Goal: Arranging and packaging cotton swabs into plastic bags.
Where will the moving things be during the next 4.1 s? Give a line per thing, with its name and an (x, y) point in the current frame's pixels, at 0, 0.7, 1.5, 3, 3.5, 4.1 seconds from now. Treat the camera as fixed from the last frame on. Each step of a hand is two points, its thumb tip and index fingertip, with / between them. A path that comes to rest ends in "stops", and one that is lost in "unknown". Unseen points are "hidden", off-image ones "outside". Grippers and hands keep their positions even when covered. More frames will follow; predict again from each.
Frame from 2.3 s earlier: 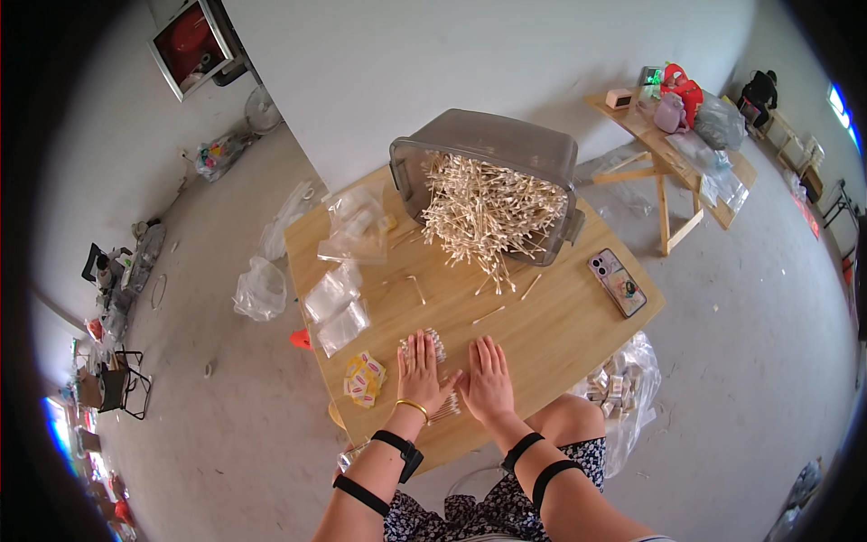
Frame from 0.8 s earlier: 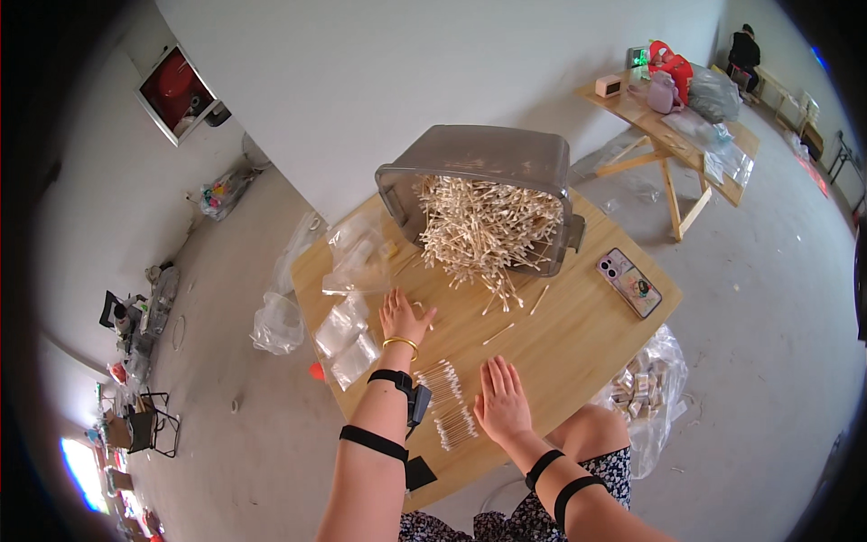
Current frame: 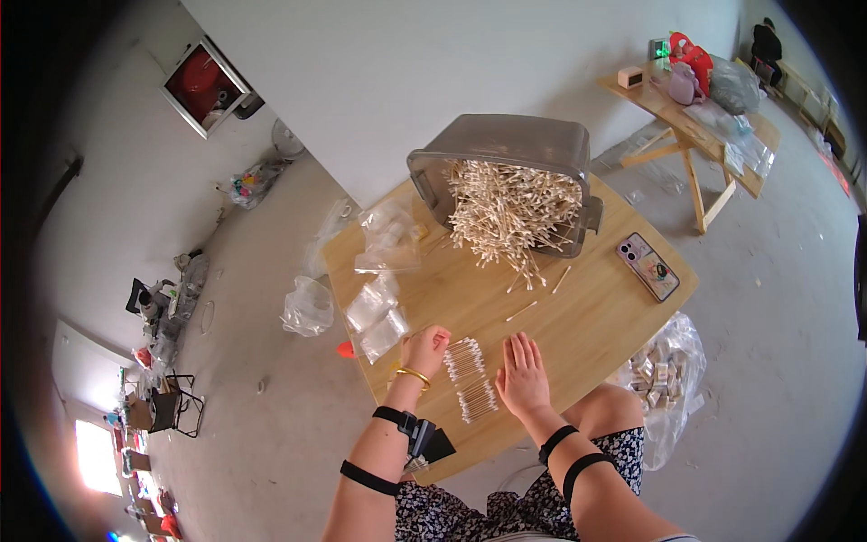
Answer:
left hand: (449, 342)/(447, 338) (424, 381)/(425, 366) (406, 420)/(405, 403) (501, 439)/(494, 423) (514, 424)/(490, 395) (514, 418)/(484, 388)
right hand: (501, 370)/(509, 339) (408, 484)/(393, 453) (389, 535)/(387, 511) (506, 390)/(498, 372) (502, 384)/(489, 370) (506, 385)/(495, 376)

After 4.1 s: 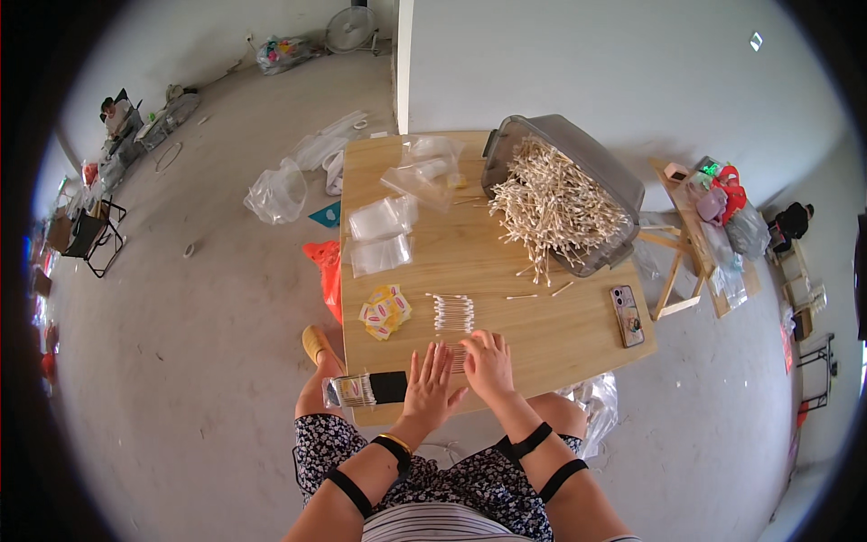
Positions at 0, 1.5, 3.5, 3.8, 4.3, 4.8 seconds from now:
small clear plastic bag with label and swabs: (348, 392) (348, 392) (368, 387) (365, 388) (362, 388) (358, 391)
bunch of wooden cotton swabs: (457, 360) (450, 362) (393, 387) (383, 387) (374, 388) hidden
left hand: (465, 389)/(449, 350) (448, 383)/(439, 351) (336, 365)/(345, 382) (340, 366)/(352, 385) (331, 367)/(338, 379) (322, 373)/(320, 374)
right hand: (471, 356)/(464, 342) (453, 369)/(463, 342) (395, 405)/(401, 369) (388, 403)/(391, 368) (377, 414)/(387, 369) (447, 344)/(456, 319)

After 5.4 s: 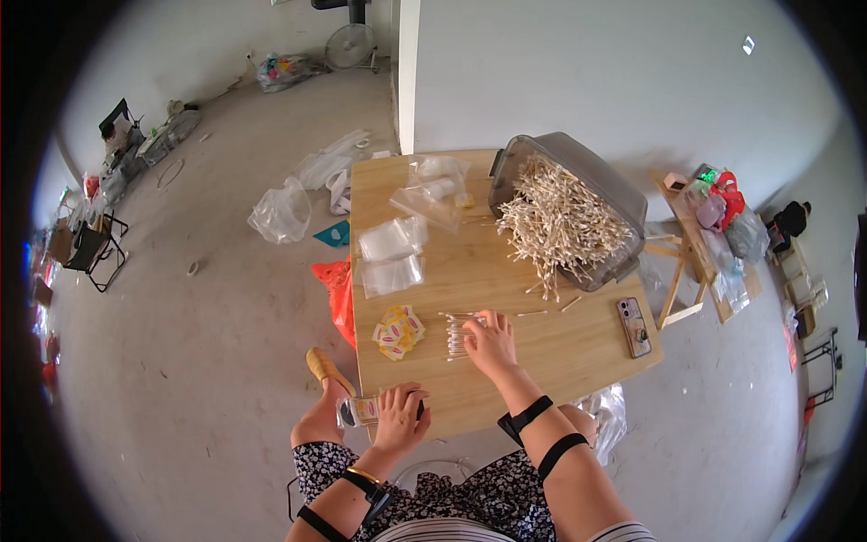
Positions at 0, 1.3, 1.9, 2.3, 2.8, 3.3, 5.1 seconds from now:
bunch of wooden cotton swabs: (463, 340) (468, 356) (465, 352) (468, 360) (468, 369) (470, 375) (463, 375)
left hand: (426, 412)/(423, 394) (480, 378)/(461, 336) (473, 370)/(458, 329) (474, 389)/(458, 349) (473, 402)/(460, 357) (469, 399)/(456, 359) (467, 396)/(448, 361)
right hand: (468, 338)/(467, 327) (492, 375)/(501, 354) stops

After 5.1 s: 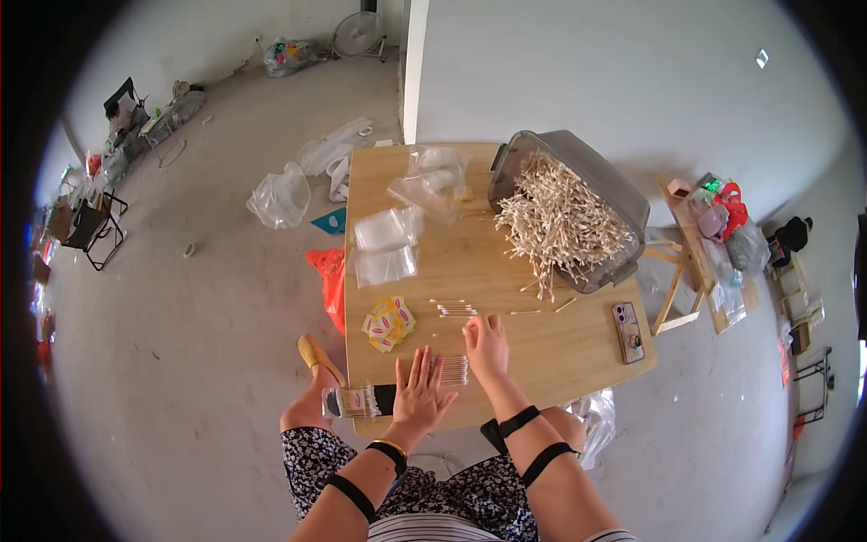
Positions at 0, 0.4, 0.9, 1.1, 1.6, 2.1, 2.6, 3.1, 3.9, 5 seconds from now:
bunch of wooden cotton swabs: (452, 370) (451, 371) (449, 371) (447, 369) (451, 366) (441, 369) (422, 380) (417, 388) (422, 390) (403, 392)
right hand: (464, 330)/(470, 326) (452, 388)/(461, 352) (449, 390)/(461, 349) (448, 390)/(458, 349) (448, 390)/(468, 348) (437, 388)/(454, 348) (417, 395)/(434, 357) (412, 403)/(422, 366) (436, 390)/(441, 356) (405, 406)/(415, 370)

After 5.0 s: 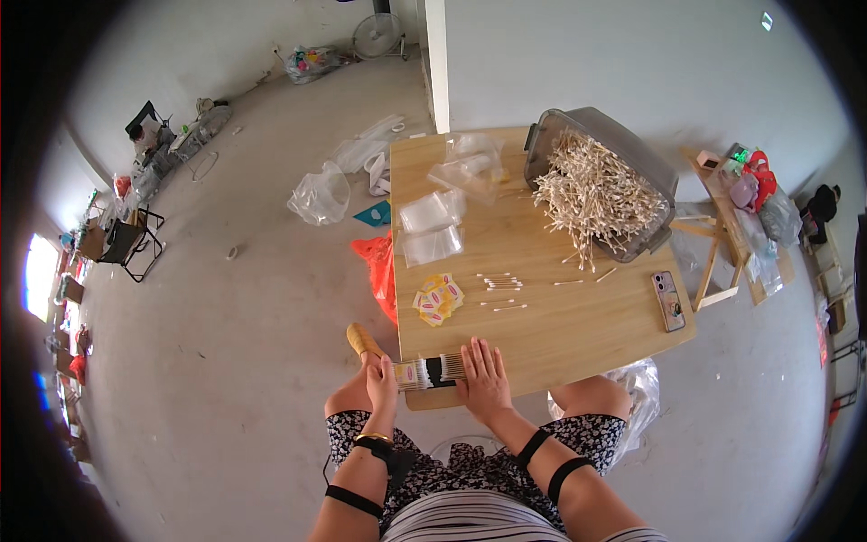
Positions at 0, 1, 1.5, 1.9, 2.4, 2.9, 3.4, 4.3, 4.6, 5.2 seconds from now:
small clear plastic bag with label and swabs: (408, 374) (412, 375) (410, 377) (414, 373) (400, 369) (364, 370) (375, 405) (421, 456) (421, 455) (434, 471)
left hand: (384, 357)/(383, 362) (384, 356)/(388, 366) (385, 359)/(397, 367) (406, 365)/(405, 367) (414, 362)/(416, 363) (372, 363)/(376, 360) (373, 397)/(373, 374) (443, 425)/(427, 420) (441, 421)/(427, 407) (463, 451)/(467, 428)
right hand: (456, 381)/(465, 345) (433, 395)/(450, 350) (434, 393)/(448, 355) (436, 380)/(436, 357) (435, 383)/(427, 372) (393, 382)/(389, 377) (413, 392)/(416, 388) (442, 439)/(438, 424) (454, 433)/(454, 425) (471, 443)/(466, 441)

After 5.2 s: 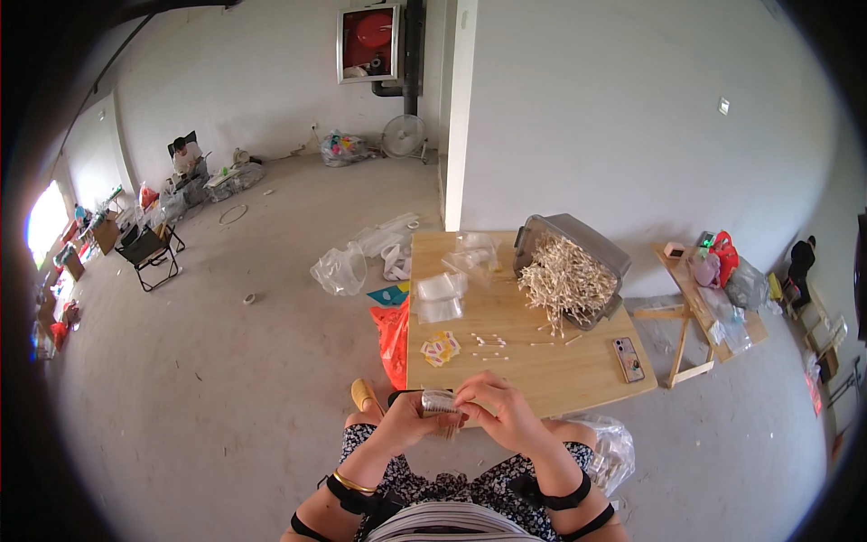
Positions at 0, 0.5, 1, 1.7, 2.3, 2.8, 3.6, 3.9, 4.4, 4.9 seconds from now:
small clear plastic bag with label and swabs: (440, 408) (443, 406) (449, 404) (455, 397) (456, 397) (456, 396) (456, 418) (453, 424) (457, 416) (457, 403)
left hand: (457, 419)/(460, 408) (460, 417)/(462, 404) (463, 416)/(467, 403) (450, 391)/(450, 379) (446, 387)/(448, 380) (453, 382)/(449, 378) (454, 410)/(439, 411) (454, 416)/(441, 416) (454, 406)/(445, 408) (450, 396)/(451, 396)
right hand: (464, 406)/(461, 402) (466, 405)/(462, 395) (474, 397)/(475, 390) (474, 385)/(470, 382) (473, 387)/(473, 382) (469, 384)/(469, 379) (456, 409)/(468, 412) (453, 419)/(463, 420) (458, 413)/(466, 406) (468, 397)/(468, 395)

